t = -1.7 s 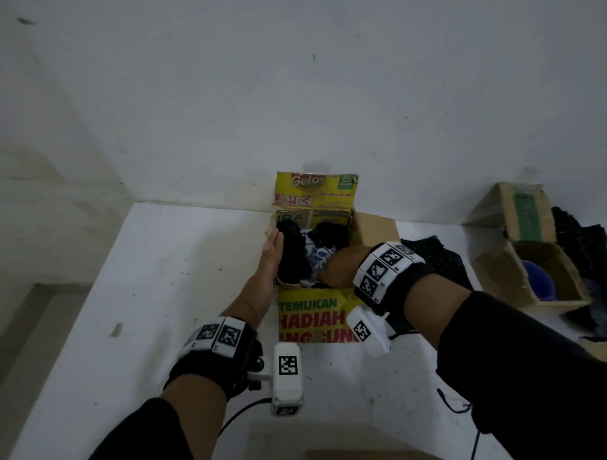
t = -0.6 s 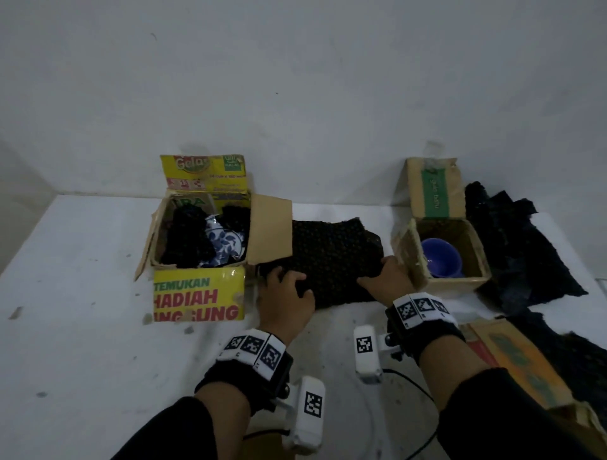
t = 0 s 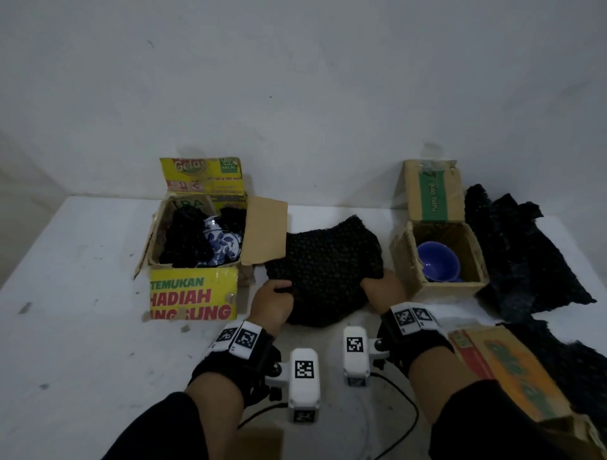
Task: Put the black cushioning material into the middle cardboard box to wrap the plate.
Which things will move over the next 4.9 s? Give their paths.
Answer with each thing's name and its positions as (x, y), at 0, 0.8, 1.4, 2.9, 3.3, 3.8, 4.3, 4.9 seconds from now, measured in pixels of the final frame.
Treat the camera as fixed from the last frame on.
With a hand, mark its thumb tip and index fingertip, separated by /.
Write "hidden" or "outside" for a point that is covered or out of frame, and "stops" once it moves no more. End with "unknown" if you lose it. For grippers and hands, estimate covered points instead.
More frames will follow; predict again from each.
cardboard box with yellow printed flaps: (201, 242) (201, 242) (201, 242) (186, 237) stops
wide black cushioning sheet: (327, 270) (307, 199) (191, 225) (196, 224) (213, 231) (198, 232) (198, 234) (211, 235)
left hand: (288, 296)/(292, 282) (233, 220)/(228, 193) (136, 247)/(134, 226) (124, 216)/(151, 208) (124, 220)/(152, 209) (122, 216)/(151, 206) (128, 220)/(152, 208) (119, 215)/(153, 208)
right hand: (363, 279)/(362, 282) (364, 215)/(376, 193) (245, 245)/(253, 212) (174, 246)/(181, 214) (185, 248)/(213, 231) (169, 237)/(180, 202) (175, 238)/(176, 218) (193, 248)/(220, 224)

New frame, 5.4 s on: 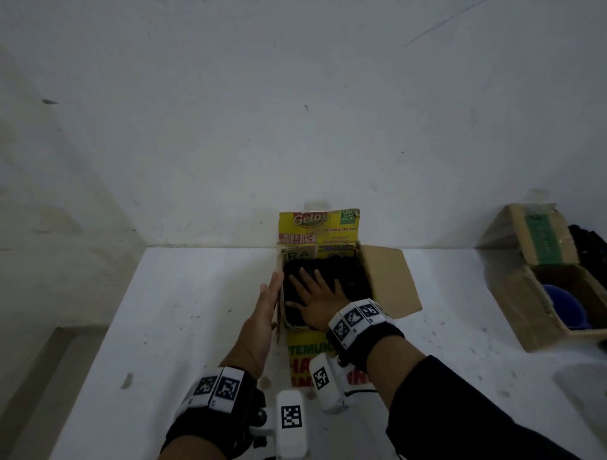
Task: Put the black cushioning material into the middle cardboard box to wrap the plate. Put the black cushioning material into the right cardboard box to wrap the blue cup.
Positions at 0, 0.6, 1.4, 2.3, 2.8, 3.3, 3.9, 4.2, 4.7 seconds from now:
left hand: (269, 276)/(280, 266) (256, 306)/(251, 300) (309, 322)/(299, 314) (306, 309)/(275, 270) (305, 312)/(282, 275) (306, 309)/(280, 275) (347, 344)/(319, 305) (548, 405)/(514, 338) outside
right hand: (288, 302)/(290, 277) (404, 280)/(416, 256) (373, 320)/(360, 311) (327, 285)/(324, 249) (324, 354)/(316, 306) (328, 351)/(317, 315) (390, 380)/(376, 331) (578, 459)/(548, 392) outside

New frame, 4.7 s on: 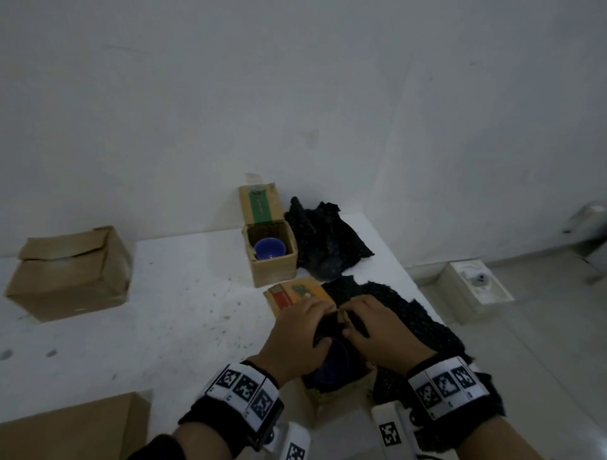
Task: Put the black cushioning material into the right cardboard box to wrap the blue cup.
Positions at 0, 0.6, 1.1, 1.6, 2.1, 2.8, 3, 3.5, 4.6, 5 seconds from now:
long black cushioning sheet: (389, 308) (378, 319) (358, 314) (360, 295) (348, 264) (294, 350) (287, 355) (299, 347) (325, 333) (332, 331)
left hand: (333, 335)/(334, 302) (378, 318)/(378, 296) (389, 324)/(382, 290) (391, 282)/(371, 254) (357, 253)/(356, 240) (311, 333)/(305, 321) (291, 352)/(302, 334) (298, 358)/(290, 319) (280, 334)/(288, 316) (287, 335)/(290, 317)
right hand: (342, 327)/(339, 308) (379, 357)/(381, 321) (382, 318)/(373, 316) (391, 260)/(386, 259) (381, 226)/(386, 221) (330, 316)/(322, 316) (346, 358)/(340, 347) (312, 356)/(310, 346) (321, 382)/(305, 389) (315, 376)/(309, 367)

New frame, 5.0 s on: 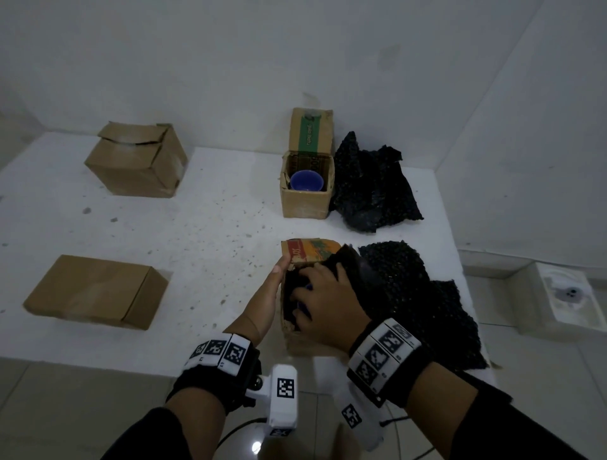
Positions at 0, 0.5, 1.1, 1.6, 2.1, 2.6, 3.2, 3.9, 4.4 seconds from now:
long black cushioning sheet: (337, 280) (334, 289) (325, 286) (307, 292) (310, 293) (306, 293) (306, 293) hidden hidden
small black cushioning piece: (463, 397) (463, 397) (463, 397) (463, 397) (463, 397) (463, 397) (457, 398) (356, 313) (329, 298)
left hand: (279, 265)/(292, 250) (280, 265)/(290, 250) (282, 268)/(289, 251) (280, 269)/(289, 252) (284, 268)/(290, 251) (414, 336)/(418, 307) (440, 398)/(444, 374) (340, 308)/(341, 295) (305, 272)/(311, 262)
right hand: (295, 311)/(297, 303) (292, 288)/(318, 279) (294, 302)/(325, 274) (300, 285)/(315, 290) (295, 290)/(313, 282) (421, 351)/(413, 323) (458, 391)/(448, 380) (364, 288)/(354, 295) (347, 313)/(368, 321)

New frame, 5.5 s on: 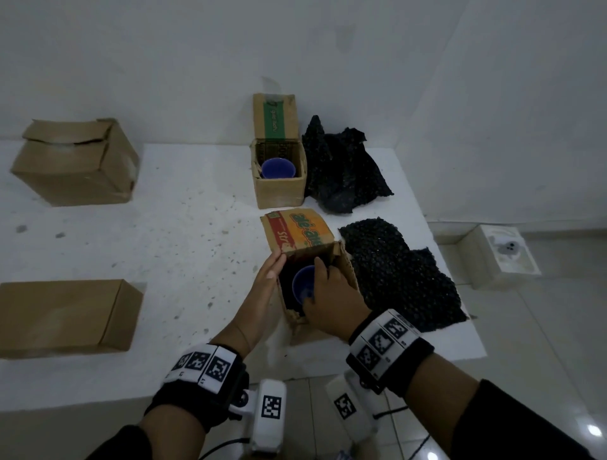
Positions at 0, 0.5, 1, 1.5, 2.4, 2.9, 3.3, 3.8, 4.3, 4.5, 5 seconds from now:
cardboard box with orange flap: (313, 285) (314, 283) (314, 283) (313, 284) (322, 296) (322, 296) (322, 296) (322, 296) (322, 296) (314, 292) (315, 286)
ragged black cushioning strip: (377, 251) (377, 251) (377, 251) (377, 251) (387, 255) (405, 244) (420, 195) (323, 224) (303, 263) (300, 270) (296, 276)
left hand: (280, 266)/(286, 250) (281, 267)/(288, 250) (286, 269)/(288, 252) (281, 271)/(289, 255) (401, 282)/(416, 249) (394, 250)/(405, 209) (404, 191)/(397, 177) (306, 242)/(318, 215) (290, 267)/(291, 254) (284, 263)/(294, 255) (274, 259)/(285, 245)
right hand: (304, 294)/(317, 256) (295, 306)/(314, 261) (300, 291)/(315, 266) (295, 286)/(308, 263) (402, 290)/(414, 270) (429, 232)/(436, 232) (457, 179)/(457, 165) (354, 234)/(350, 223) (332, 280)/(331, 274) (325, 289)/(326, 279) (293, 271)/(300, 273)

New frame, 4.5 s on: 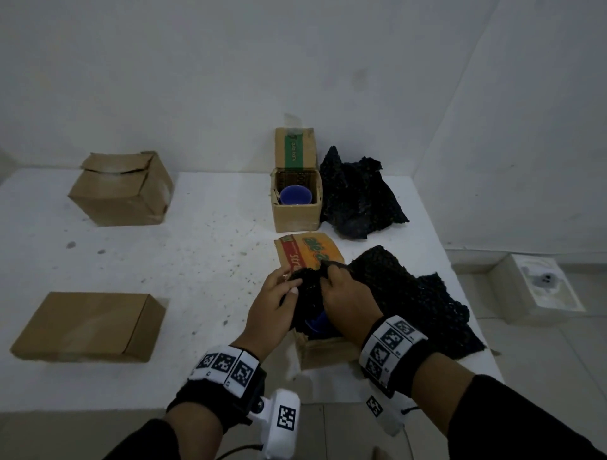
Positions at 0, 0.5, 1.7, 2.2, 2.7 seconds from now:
left hand: (294, 285)/(304, 277) (284, 281)/(296, 267) stops
right hand: (335, 312)/(335, 303) (304, 294)/(311, 295) (293, 324)/(295, 328) (296, 311)/(308, 295) (301, 315)/(301, 300)

